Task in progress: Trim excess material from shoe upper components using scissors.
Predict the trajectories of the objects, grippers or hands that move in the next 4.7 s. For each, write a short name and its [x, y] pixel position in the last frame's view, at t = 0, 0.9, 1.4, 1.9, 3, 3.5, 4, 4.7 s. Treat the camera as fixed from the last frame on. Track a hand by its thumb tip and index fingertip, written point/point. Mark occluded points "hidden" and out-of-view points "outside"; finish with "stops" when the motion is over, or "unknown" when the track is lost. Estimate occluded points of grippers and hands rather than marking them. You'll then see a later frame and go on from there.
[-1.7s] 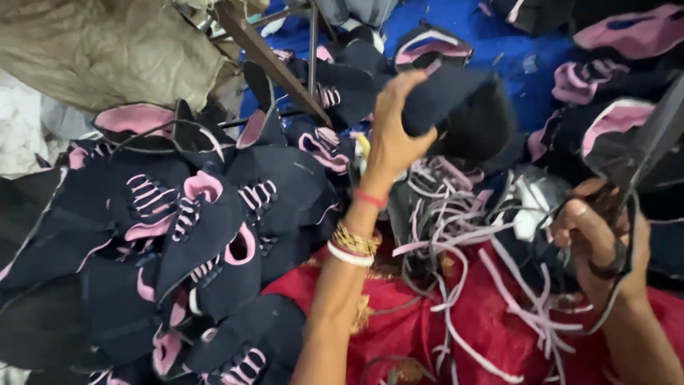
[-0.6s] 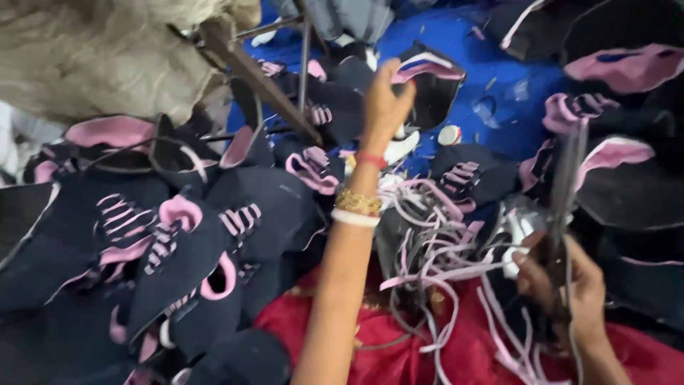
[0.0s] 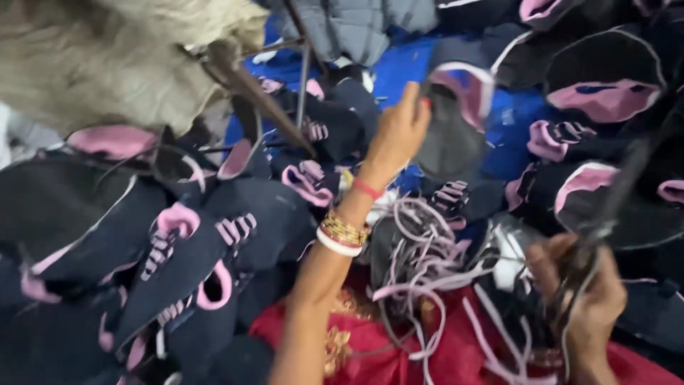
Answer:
large metal scissors: [593, 237] [517, 246] [454, 286] [462, 283] [466, 288] [463, 287] [464, 284] [428, 294]
navy shoe upper with pink lining: [454, 112] [365, 366] [338, 384] [345, 373] [354, 384] [386, 370] [398, 377] [356, 349]
left hand: [426, 105]/[419, 97] [345, 264]/[348, 236] [299, 263]/[320, 246] [313, 252]/[326, 238] [333, 252]/[336, 230] [370, 250]/[371, 233] [385, 273]/[389, 249] [380, 245]/[383, 230]
right hand: [533, 254]/[555, 247] [475, 273]/[489, 260] [457, 311]/[479, 274] [491, 323]/[488, 277] [497, 325]/[491, 288] [497, 323]/[491, 288] [484, 319]/[491, 291] [420, 323]/[445, 304]

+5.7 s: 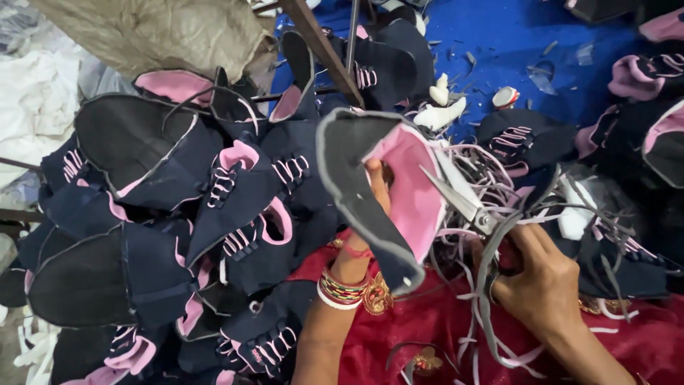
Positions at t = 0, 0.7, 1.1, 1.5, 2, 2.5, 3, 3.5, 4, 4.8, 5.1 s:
large metal scissors: [481, 219] [488, 218] [496, 221] [502, 216] [517, 217] [513, 228] [524, 228] [528, 229] [530, 235] [529, 225] [530, 228]
navy shoe upper with pink lining: [383, 198] [367, 196] [375, 200] [393, 204] [410, 204] [443, 201] [416, 221] [428, 234] [431, 238] [436, 251] [426, 255]
left hand: [389, 174]/[394, 165] [369, 212]/[373, 213] [417, 183]/[420, 191] [424, 193]/[425, 205] [444, 208]/[446, 191] [356, 280]/[399, 157] [357, 175]/[388, 174] [369, 181]/[398, 182] [376, 182]/[403, 184] [396, 194]/[418, 193] [403, 202]/[419, 201]
right hand: [475, 249]/[498, 228] [511, 255]/[507, 233] [511, 262]/[513, 234] [522, 256]/[520, 220] [535, 258]/[536, 217] [521, 265]/[524, 240] [545, 267]/[554, 228] [543, 267]/[560, 225] [543, 266]/[560, 227] [561, 254]/[561, 221] [574, 261]/[564, 223]

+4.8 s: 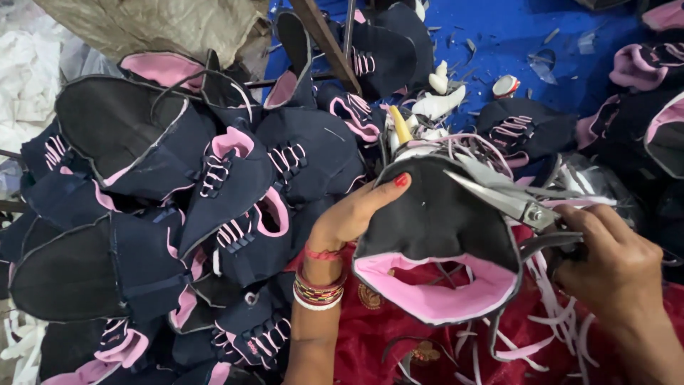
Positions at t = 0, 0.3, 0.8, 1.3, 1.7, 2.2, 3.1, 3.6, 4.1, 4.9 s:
large metal scissors: [532, 214] [533, 217] [525, 227] [532, 224] [557, 199] [541, 220] [526, 225] [522, 227] [526, 230] [518, 233]
navy shoe upper with pink lining: [438, 241] [428, 244] [413, 261] [414, 269] [452, 270] [412, 249] [398, 259] [393, 263] [392, 264] [387, 271]
left hand: [398, 181]/[420, 181] [406, 190]/[421, 189] [401, 221]/[413, 218] [415, 250]/[423, 242] [454, 246]/[447, 240] [381, 209]/[401, 183] [360, 214]/[389, 189] [359, 220]/[391, 195] [361, 222]/[392, 197] [373, 234]/[409, 208]
right hand: [564, 243]/[566, 210] [576, 251]/[569, 212] [568, 254]/[558, 219] [583, 269]/[564, 222] [523, 237]/[535, 204] [528, 250]/[562, 208] [548, 253]/[550, 218] [524, 246]/[542, 217] [559, 248]/[550, 216] [554, 258]/[544, 224]

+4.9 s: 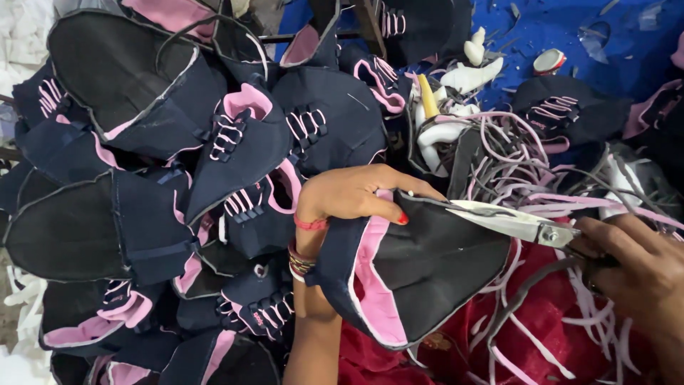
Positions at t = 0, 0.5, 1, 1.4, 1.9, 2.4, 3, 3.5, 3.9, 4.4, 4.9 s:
large metal scissors: [549, 234] [542, 235] [539, 238] [534, 247] [526, 243] [665, 176] outside outside outside outside outside
navy shoe upper with pink lining: [411, 265] [410, 266] [412, 277] [409, 285] [411, 281] [350, 54] hidden hidden hidden hidden hidden
navy shoe upper with pink lining: outside outside outside outside outside outside outside outside [652, 148] [580, 206] hidden
left hand: [400, 223]/[442, 199] [419, 231]/[437, 210] [418, 241]/[440, 218] [413, 250]/[435, 238] [423, 245]/[435, 233] [312, 121]/[310, 104] [626, 118]/[623, 43] [649, 128]/[683, 112] [541, 175]/[601, 93] [512, 183]/[499, 143] [177, 101]/outside
right hand: [585, 264]/[582, 229] [582, 271]/[588, 263] [576, 260]/[575, 221] [594, 275]/[570, 233] [579, 274]/[564, 245] [618, 208]/[645, 194] outside outside outside [634, 184]/[657, 170] [675, 183]/outside

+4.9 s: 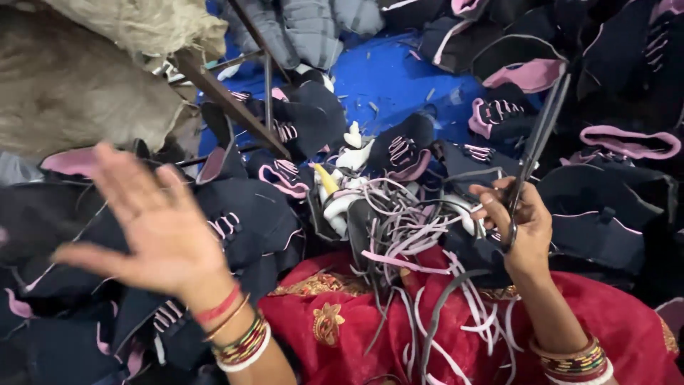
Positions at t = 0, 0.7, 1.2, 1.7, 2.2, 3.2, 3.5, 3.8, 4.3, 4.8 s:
large metal scissors: [526, 171] [588, 153] [565, 158] [481, 181] [428, 206] [425, 235] [426, 237] [429, 236] [409, 248] [417, 236]
navy shoe upper with pink lining: [520, 64] [520, 64] [470, 22] [421, 245] [373, 294] [339, 301] [336, 300] [376, 305] [342, 303] [349, 311]
left hand: [68, 245]/[111, 158] [471, 98]/[450, 79] [427, 43]/[421, 41] [340, 216]/[363, 196] [349, 213]/[352, 188] [308, 211]/[310, 193] [310, 207]/[312, 187] [347, 210]/[352, 197] [319, 195]/[319, 181] [336, 230]/[345, 207]
right hand: [487, 199]/[495, 185] [530, 178]/[543, 167] [517, 182]/[531, 170] [453, 214]/[464, 197] [415, 246]/[423, 225] [442, 251]/[445, 229] [443, 249]/[446, 235] [442, 259]/[443, 229] [408, 274]/[421, 252] [425, 261]/[434, 233]

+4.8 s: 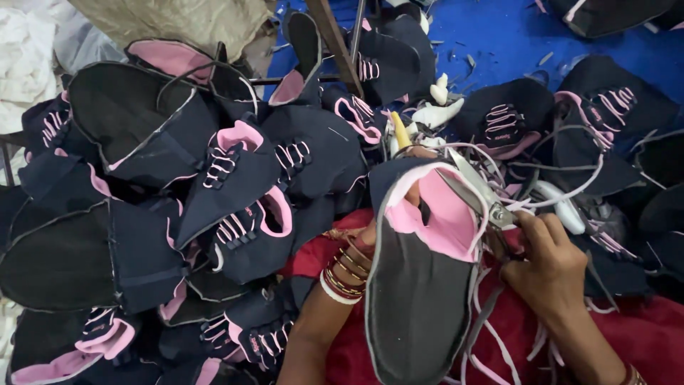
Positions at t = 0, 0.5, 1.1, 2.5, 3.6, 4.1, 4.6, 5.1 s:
large metal scissors: [496, 214] [478, 216] [487, 215] [493, 199] [494, 203] [491, 196] [500, 197] [516, 191]
navy shoe upper with pink lining: [422, 267] [379, 248] [391, 256] [380, 194] [377, 159] [384, 161] [395, 175] [413, 187]
left hand: [417, 188]/[431, 167] [384, 239]/[398, 220] [362, 305]/[372, 288] [435, 224]/[446, 229] [415, 195]/[432, 206] [412, 214]/[428, 198] [397, 231]/[420, 203] [412, 236]/[431, 216]
right hand: [496, 241]/[517, 215] [485, 249]/[495, 221] [489, 240]/[503, 218] [493, 231]/[512, 202] [484, 227]/[505, 204] [488, 221]/[506, 204] [496, 218]/[511, 203] [506, 216]/[527, 200]

